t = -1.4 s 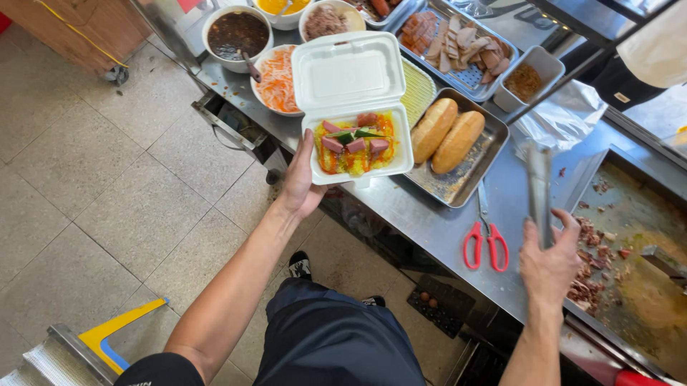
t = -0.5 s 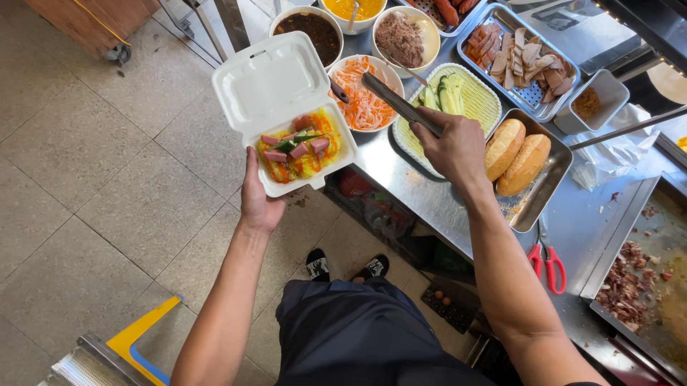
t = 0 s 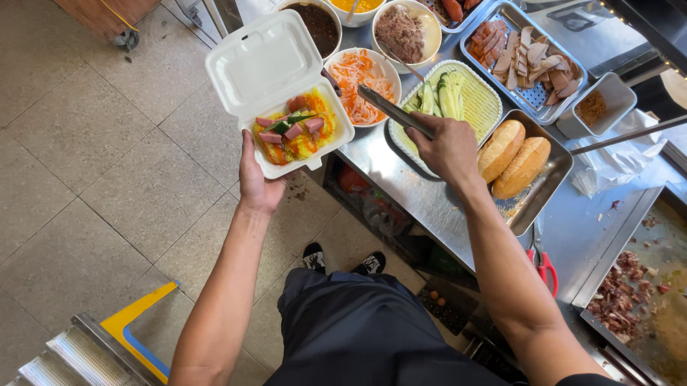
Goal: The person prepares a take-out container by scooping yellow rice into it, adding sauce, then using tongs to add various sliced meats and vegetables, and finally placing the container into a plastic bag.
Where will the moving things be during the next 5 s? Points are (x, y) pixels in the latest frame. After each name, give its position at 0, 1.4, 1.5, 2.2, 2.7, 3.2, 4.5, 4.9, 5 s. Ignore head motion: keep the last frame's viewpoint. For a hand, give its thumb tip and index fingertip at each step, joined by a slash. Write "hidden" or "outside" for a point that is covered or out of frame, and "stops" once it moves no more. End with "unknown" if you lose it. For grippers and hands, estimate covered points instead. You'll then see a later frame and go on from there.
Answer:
white foam take-out container: (283, 107) (327, 93) (343, 92) (457, 69) (468, 61) (468, 53) (544, 187) (595, 255) (607, 255)
metal tongs: (397, 113) (399, 136) (430, 125) (539, 82) (552, 60) (550, 81) (661, 306) (669, 337) (658, 317)
pale slice of pork roll: hidden hidden hidden hidden hidden (513, 38) (513, 197) (564, 261) (576, 261)
left hand: (245, 130)/(274, 111) (273, 112)/(313, 101) (289, 106)/(329, 98) (410, 77)/(442, 76) (427, 68)/(454, 67) (429, 55)/(459, 59) (512, 160)/(526, 179) (567, 225)/(575, 242) (579, 229)/(587, 247)
right hand: (406, 132)/(410, 116) (424, 171)/(431, 139) (453, 168)/(465, 134) (536, 96)/(550, 83) (548, 80)/(558, 73) (572, 114)/(574, 99) (651, 320)/(670, 328) (659, 345)/(671, 353) (653, 332)/(667, 337)

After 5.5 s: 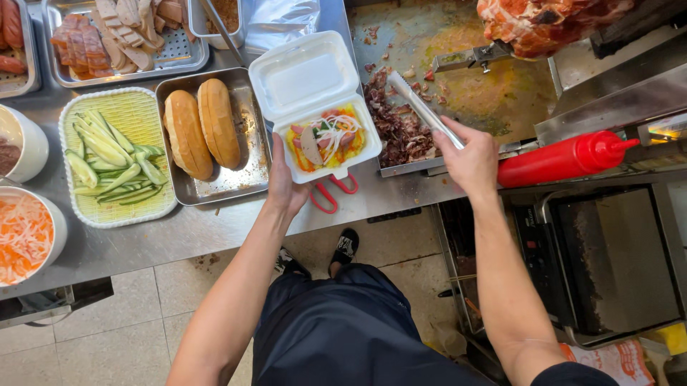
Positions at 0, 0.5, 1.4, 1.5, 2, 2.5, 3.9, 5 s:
white foam take-out container: (318, 116) (321, 100) (316, 115) (315, 114) (331, 113) (325, 119) (332, 119) (215, 161)
metal tongs: (427, 112) (393, 140) (414, 96) (414, 98) (396, 156) (407, 133) (473, 106) (290, 164)
pale slice of pork roll: (310, 147) (317, 134) (309, 149) (308, 148) (325, 144) (316, 152) (324, 153) (218, 203)
left hand: (273, 135)/(309, 124) (275, 119)/(316, 112) (271, 136)/(305, 126) (271, 137)/(306, 127) (287, 130)/(324, 120) (277, 137)/(313, 126) (288, 141)/(319, 127) (164, 202)/(209, 170)
right hand: (436, 130)/(445, 114) (410, 166)/(418, 138) (421, 113)/(423, 99) (422, 111)/(427, 95) (422, 180)/(423, 148) (432, 158)/(435, 130) (473, 125)/(487, 110) (324, 186)/(313, 152)

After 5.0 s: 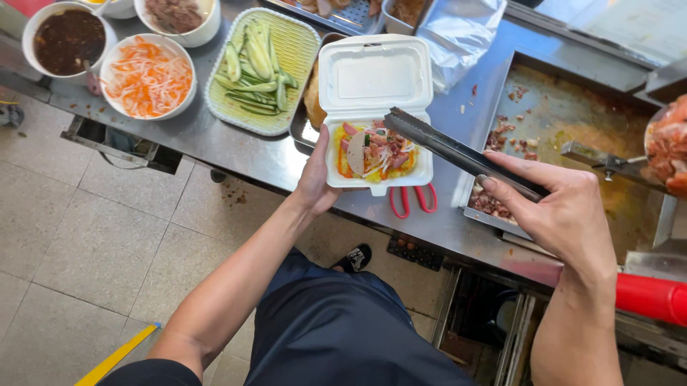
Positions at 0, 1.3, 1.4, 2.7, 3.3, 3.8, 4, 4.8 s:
white foam take-out container: (377, 120) outside outside outside (202, 3) (193, 5) (200, 10) (216, 30)
metal tongs: (464, 154) outside outside outside (262, 28) (275, 24) (265, 45) outside
pale slice of pork roll: (355, 153) (186, 20) (188, 21) (197, 37) (204, 47) (192, 50) (199, 53) (205, 77)
left hand: (323, 127)/(362, 125) outside outside (148, 12)/(196, 4) (154, 24)/(197, 13) (140, 25)/(192, 20) (148, 29)/(197, 24) (163, 48)/(205, 41)
right hand: (484, 187)/(490, 155) outside outside outside (281, 48)/(289, 17) (291, 51)/(305, 20) (283, 71)/(292, 42) outside

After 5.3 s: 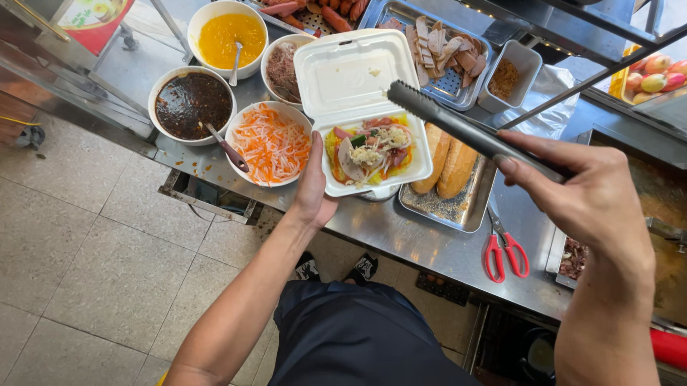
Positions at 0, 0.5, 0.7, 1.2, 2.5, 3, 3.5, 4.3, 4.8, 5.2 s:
white foam take-out container: (364, 120) (374, 131) (374, 133) (379, 111) (377, 96) (375, 107) (416, 163) (520, 230) (472, 212) (471, 166)
metal tongs: (472, 132) (457, 114) (457, 116) (516, 95) outside (515, 43) (514, 230) (615, 272) (609, 189) (532, 108)
pale slice of pork roll: (348, 159) (356, 172) (355, 174) (356, 153) (355, 138) (356, 149) (387, 202) (486, 261) (449, 248) (449, 200)
left hand: (316, 134)/(348, 126) (324, 144)/(357, 136) (324, 146)/(355, 137) (325, 124)/(361, 115) (321, 109)/(357, 99) (323, 123)/(357, 114) (364, 167)/(397, 166) (472, 227)/(496, 225) (429, 223)/(450, 208) (426, 175)/(449, 167)
right hand: (506, 167)/(509, 134) (475, 143)/(484, 115) (476, 142)/(481, 117) (535, 133)/(542, 93) outside (564, 91)/(565, 51) (537, 259)/(542, 225) (594, 289)/(610, 288) (592, 204)/(605, 191) (535, 115)/(548, 100)

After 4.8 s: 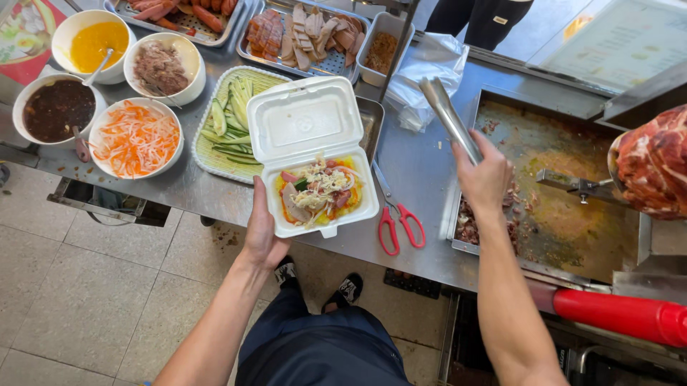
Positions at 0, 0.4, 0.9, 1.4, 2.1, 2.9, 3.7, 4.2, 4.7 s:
white foam take-out container: (313, 163) (310, 110) (334, 97) (353, 123) (364, 154) (406, 211) (329, 245) (342, 252) (407, 188)
metal tongs: (452, 122) (399, 61) (433, 57) (444, 160) (473, 180) hidden (495, 223) stops
pale slice of pork roll: (294, 203) (305, 158) (332, 141) (348, 158) (347, 180) (361, 230) hidden hidden hidden
left hand: (257, 176)/(296, 164) (270, 134)/(306, 126) (298, 119)/(327, 113) (312, 139)/(345, 132) (310, 161)/(351, 151) (343, 190)/(378, 196) (319, 213)/(375, 219) (359, 240)/(367, 205) (337, 191)/(351, 190)
right hand: (456, 145)/(471, 130) (412, 68)/(424, 51) (445, 70)/(454, 60) (465, 182)/(469, 162) (498, 220)/(507, 195) (467, 168)/(439, 160) (366, 237)/(393, 204) (360, 249)/(402, 214) (397, 187)/(432, 159)

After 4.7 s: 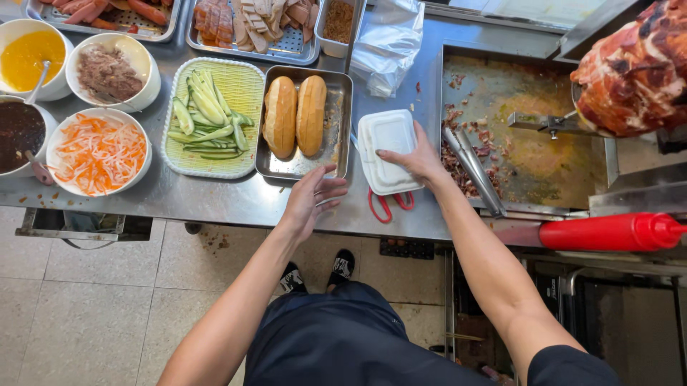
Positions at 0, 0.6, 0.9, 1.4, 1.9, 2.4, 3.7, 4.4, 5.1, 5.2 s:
white foam take-out container: (389, 151) (401, 136) (403, 141) stops
bunch of clear plastic bags: (386, 48) (386, 48) (397, 34) (355, 102) (302, 145) (291, 170) (368, 62) stops
single clear plastic bag: hidden hidden hidden hidden hidden hidden (271, 158) (259, 145) (253, 134) (247, 114)
left hand: (320, 169)/(334, 166) (324, 164)/(337, 164) (351, 127)/(364, 128) (342, 83)/(339, 81) (246, 129)/(265, 149) (271, 135)/(269, 150) (261, 118)/(263, 123) (245, 163)/(243, 167) (227, 141)/(228, 135) (196, 135)/(198, 138)
right hand: (378, 155)/(406, 120) (393, 131)/(406, 101) (402, 61)/(408, 49) (363, 110)/(373, 78) (296, 92)/(295, 101) (325, 134)/(332, 122) (302, 103)/(297, 98) (260, 82)/(263, 69) (267, 101)/(279, 102) (285, 88)/(295, 90)

